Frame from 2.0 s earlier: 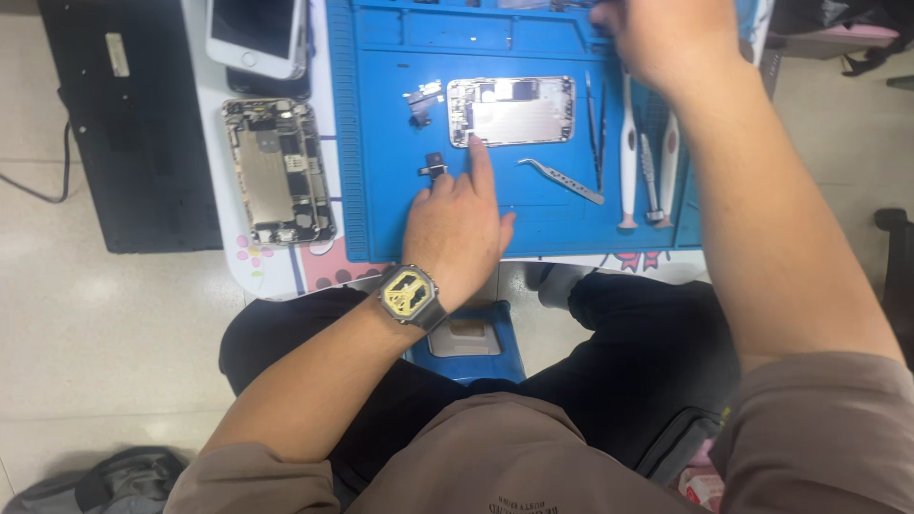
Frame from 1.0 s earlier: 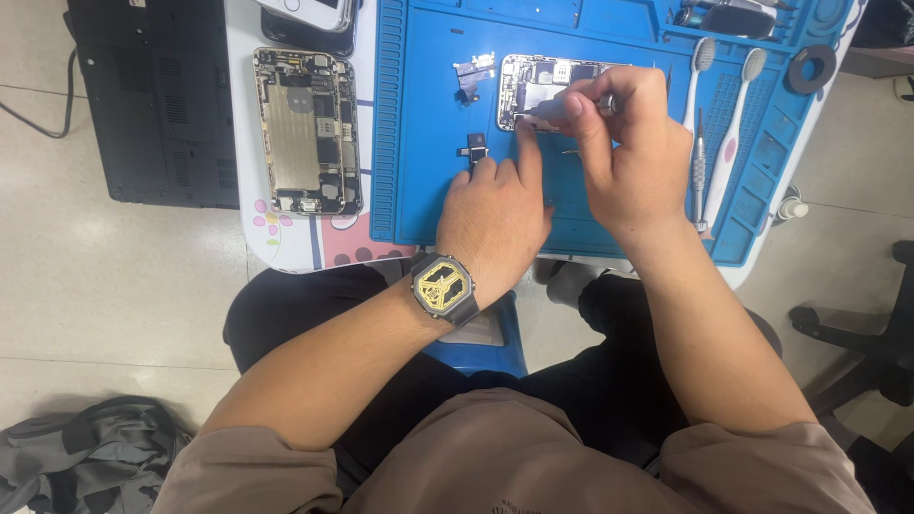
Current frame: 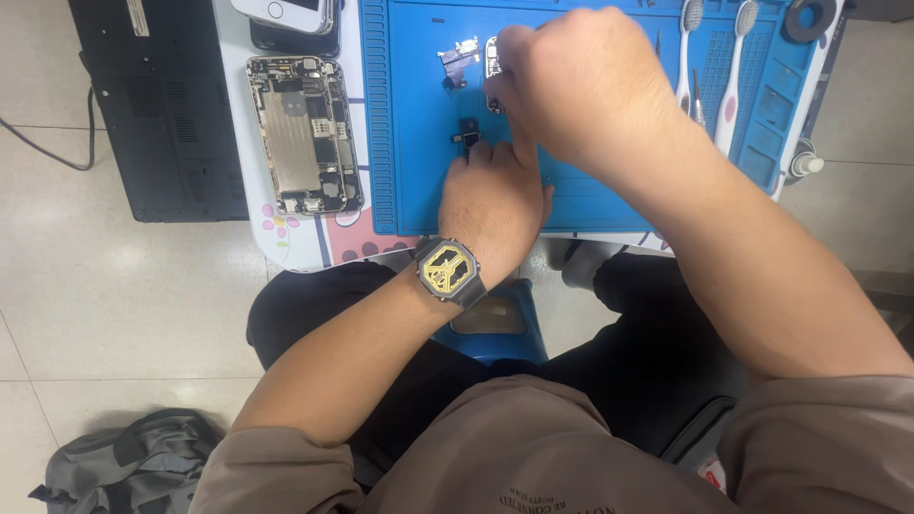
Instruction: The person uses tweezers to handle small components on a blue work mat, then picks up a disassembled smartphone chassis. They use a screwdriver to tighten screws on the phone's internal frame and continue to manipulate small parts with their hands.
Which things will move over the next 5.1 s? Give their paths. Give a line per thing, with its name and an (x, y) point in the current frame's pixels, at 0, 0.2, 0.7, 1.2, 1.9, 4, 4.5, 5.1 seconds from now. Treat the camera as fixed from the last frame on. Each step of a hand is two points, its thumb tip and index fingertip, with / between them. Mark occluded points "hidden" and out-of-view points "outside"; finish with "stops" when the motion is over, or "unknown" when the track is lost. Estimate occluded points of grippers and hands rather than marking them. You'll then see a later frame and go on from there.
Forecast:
silver precision screwdriver: hidden hidden hidden hidden (512, 75) hidden (521, 69) (563, 92)
left hand: (545, 189)/(518, 128) (547, 190)/(516, 107) (547, 186)/(517, 110) (551, 184)/(515, 99) (552, 184)/(519, 101) (547, 180)/(516, 110) (550, 180)/(519, 98) (554, 179)/(519, 101)
right hand: (503, 82)/(546, 78) (521, 89)/(517, 96) (508, 74)/(520, 38) (519, 68)/(541, 58) (529, 87)/(517, 54) (489, 59)/(549, 62) (511, 85)/(533, 60) (544, 88)/(556, 82)

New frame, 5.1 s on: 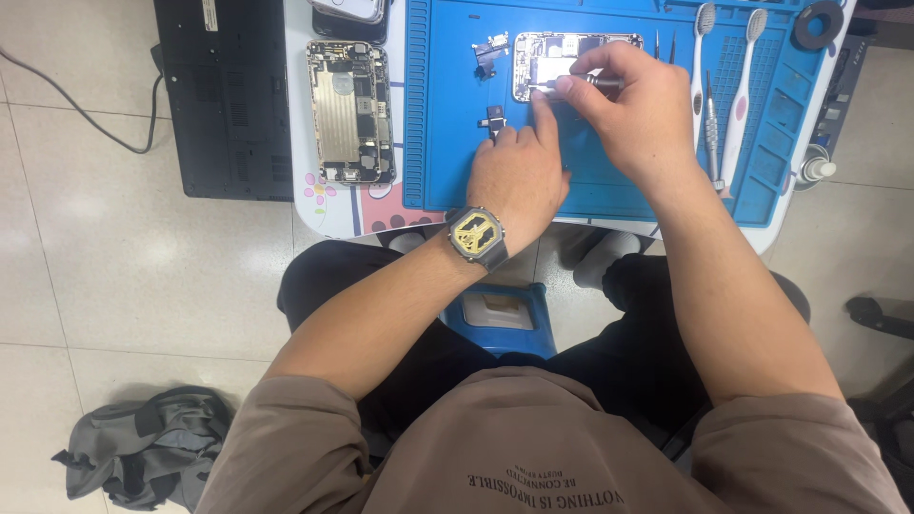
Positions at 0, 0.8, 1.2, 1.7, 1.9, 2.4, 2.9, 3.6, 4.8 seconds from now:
silver precision screwdriver: (578, 84) (604, 42) outside outside outside outside outside outside outside
left hand: (568, 171)/(539, 95) (570, 177)/(538, 96) (573, 178)/(538, 94) (573, 178)/(538, 95) (576, 167)/(541, 99) outside outside outside outside
right hand: (561, 80)/(572, 75) (590, 26)/(592, 29) outside outside outside outside outside outside outside

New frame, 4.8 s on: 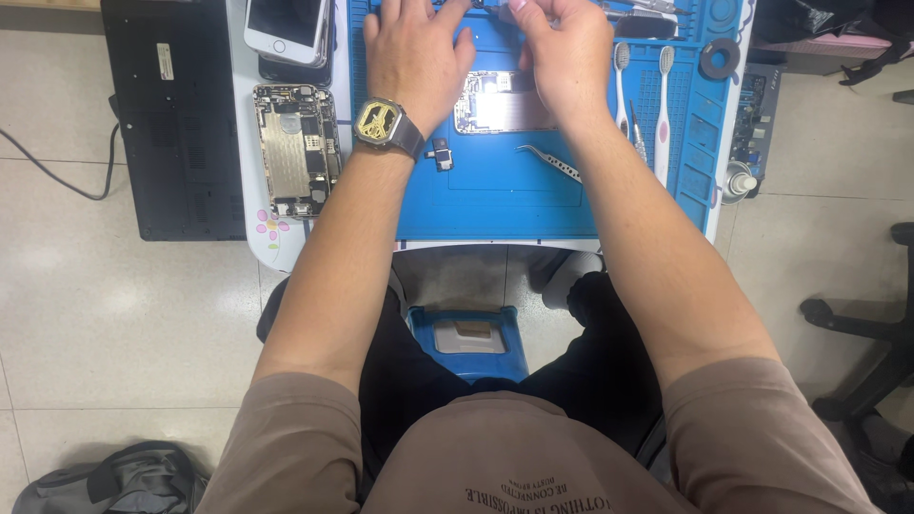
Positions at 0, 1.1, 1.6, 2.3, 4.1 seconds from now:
silver precision screwdriver: (523, 16) (520, 113) (511, 120) (509, 120) (499, 114)
left hand: (466, 32)/(471, 2) (438, 125)/(439, 111) (449, 137)/(454, 122) (453, 129)/(456, 120) (395, 113)/(412, 100)
right hand: outside/(508, 19) (505, 111)/(514, 114) (497, 119)/(507, 120) (494, 120)/(505, 119) (491, 110)/(509, 111)

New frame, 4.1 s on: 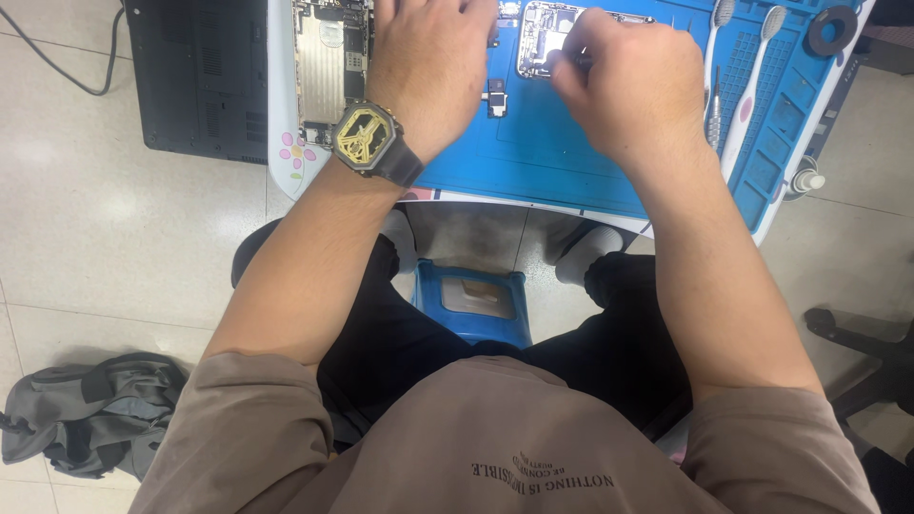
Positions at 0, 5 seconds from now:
left hand: (455, 40)/(479, 26) (472, 35)/(512, 29)
right hand: (563, 54)/(583, 58) (537, 60)/(558, 28)

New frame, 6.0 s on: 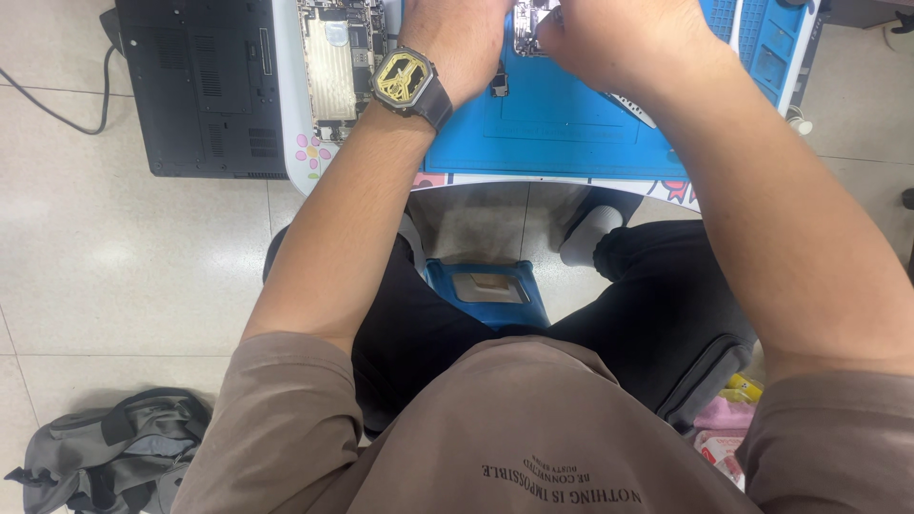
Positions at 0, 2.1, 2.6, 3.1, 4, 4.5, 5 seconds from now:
silver precision screwdriver: hidden hidden (597, 24) (637, 28) (619, 46) (587, 50) (588, 49)

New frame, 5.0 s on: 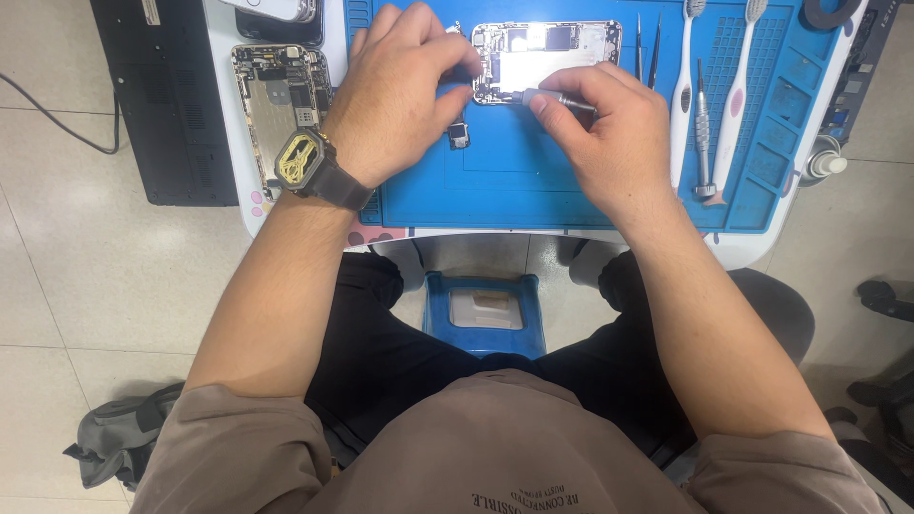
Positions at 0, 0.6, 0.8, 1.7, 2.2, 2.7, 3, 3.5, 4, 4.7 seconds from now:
silver precision screwdriver: (553, 100) (556, 96) (555, 97) (557, 93) (544, 93) (552, 89) (554, 89) (602, 63) (677, 38) (604, 90)
left hand: (469, 89)/(474, 74) (474, 91)/(495, 79) (473, 87)/(494, 75) (459, 65)/(455, 61) (459, 63)/(455, 59) (464, 68)/(462, 63) (490, 73)/(481, 75) (457, 19)/(454, 29) outside (477, 94)/(468, 75)
right hand: (537, 96)/(541, 87) (542, 94)/(545, 84) (540, 97)/(544, 87) (543, 91)/(549, 81) (530, 92)/(533, 82) (537, 88)/(540, 75) (537, 90)/(542, 79) (590, 64)/(592, 49) (665, 36)/(658, 20) (573, 84)/(581, 82)

